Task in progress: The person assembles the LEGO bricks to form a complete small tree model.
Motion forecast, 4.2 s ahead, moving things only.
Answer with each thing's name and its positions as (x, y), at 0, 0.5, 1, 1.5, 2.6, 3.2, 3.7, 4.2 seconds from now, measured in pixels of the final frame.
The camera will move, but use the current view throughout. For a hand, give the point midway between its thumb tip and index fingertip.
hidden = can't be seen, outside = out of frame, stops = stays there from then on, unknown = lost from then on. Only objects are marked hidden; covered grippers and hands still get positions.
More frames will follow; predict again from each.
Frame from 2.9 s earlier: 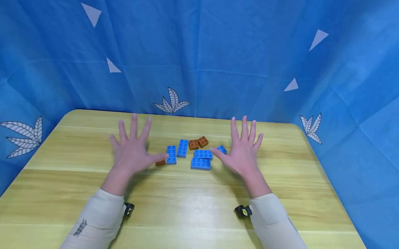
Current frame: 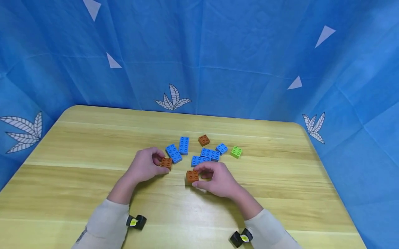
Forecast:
brown square brick: (166, 163) (177, 155) (186, 159) (190, 162) stops
brown square brick: (192, 176) (195, 164) (194, 164) (193, 168) hidden hidden (191, 167) (193, 167)
long blue brick: (174, 154) (181, 148) stops
long blue brick: (200, 160) (205, 149) stops
long blue brick: (210, 154) (212, 144) stops
left hand: (169, 163) (180, 156) (190, 159) (194, 162) stops
right hand: (195, 176) (197, 165) (195, 165) (195, 165) (195, 165) (196, 165) (207, 149) (212, 127)

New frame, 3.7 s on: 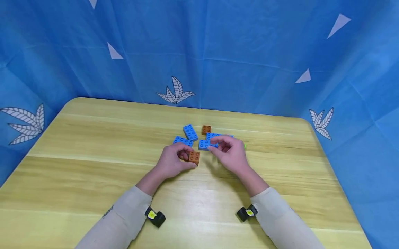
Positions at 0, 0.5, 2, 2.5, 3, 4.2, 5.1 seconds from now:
brown square brick: (206, 129) (206, 129) (204, 133) (198, 149) (196, 153) (201, 155) (204, 153)
long blue brick: (207, 145) (207, 145) (207, 149) (209, 142) (212, 136) stops
long blue brick: (213, 136) (213, 136) (208, 143) (218, 131) stops
right hand: (210, 144) (215, 122) (207, 133) (203, 148) (200, 153) (202, 156) (205, 155)

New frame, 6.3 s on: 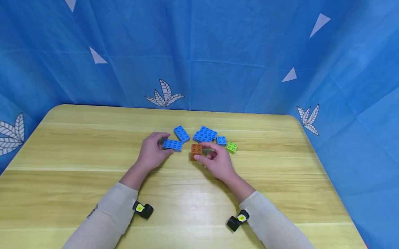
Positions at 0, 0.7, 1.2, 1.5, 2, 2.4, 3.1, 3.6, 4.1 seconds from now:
long blue brick: (173, 145) (175, 146) (182, 145) (184, 145) stops
left hand: (174, 142) (177, 146) (184, 145) (187, 144) stops
right hand: (199, 150) (199, 150) (198, 150) (198, 150) (198, 150) (198, 150) (211, 145) (207, 141) (212, 138)

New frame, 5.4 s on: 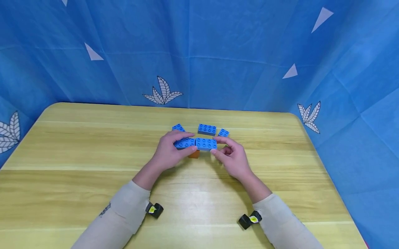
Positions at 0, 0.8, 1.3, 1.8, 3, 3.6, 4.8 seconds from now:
long blue brick: (185, 144) (185, 144) (184, 143) (183, 144) (182, 144) (182, 144) (176, 144)
long blue brick: (178, 128) (178, 128) (178, 128) (178, 128) (178, 133) (183, 126) (189, 139)
left hand: (198, 140) (199, 143) (198, 141) (177, 122) (176, 133) (180, 127) (190, 139)

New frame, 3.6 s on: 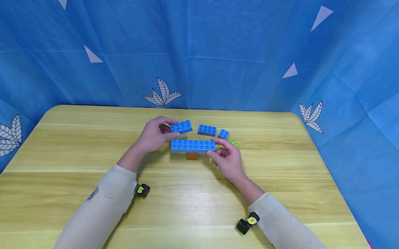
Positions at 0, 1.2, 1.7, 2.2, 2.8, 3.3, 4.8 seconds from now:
long blue brick: (182, 145) (176, 145) stops
long blue brick: (181, 127) (188, 141) stops
small blue square brick: (224, 134) (224, 134) (224, 134) (224, 134) (224, 134) (224, 134) (210, 138)
lime green square brick: (234, 143) (234, 143) (234, 143) (234, 143) (235, 141) (242, 134) (241, 134)
left hand: (180, 128) (190, 140) (191, 141) (191, 142) (189, 142) stops
right hand: (211, 145) (211, 146) (211, 145) (211, 146) (221, 148) (226, 138) (213, 139)

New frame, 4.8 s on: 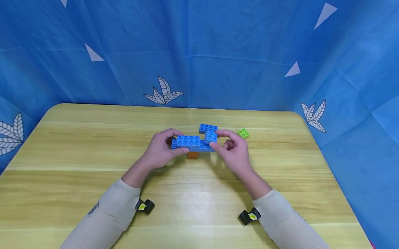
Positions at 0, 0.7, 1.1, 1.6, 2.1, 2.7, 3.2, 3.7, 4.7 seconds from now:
long blue brick: (205, 147) (205, 150) (212, 145) (212, 144) (213, 144) (208, 149) stops
right hand: (214, 138) (208, 142) (206, 143) (205, 140) (203, 141) (215, 136) (216, 129) (214, 128) (210, 129)

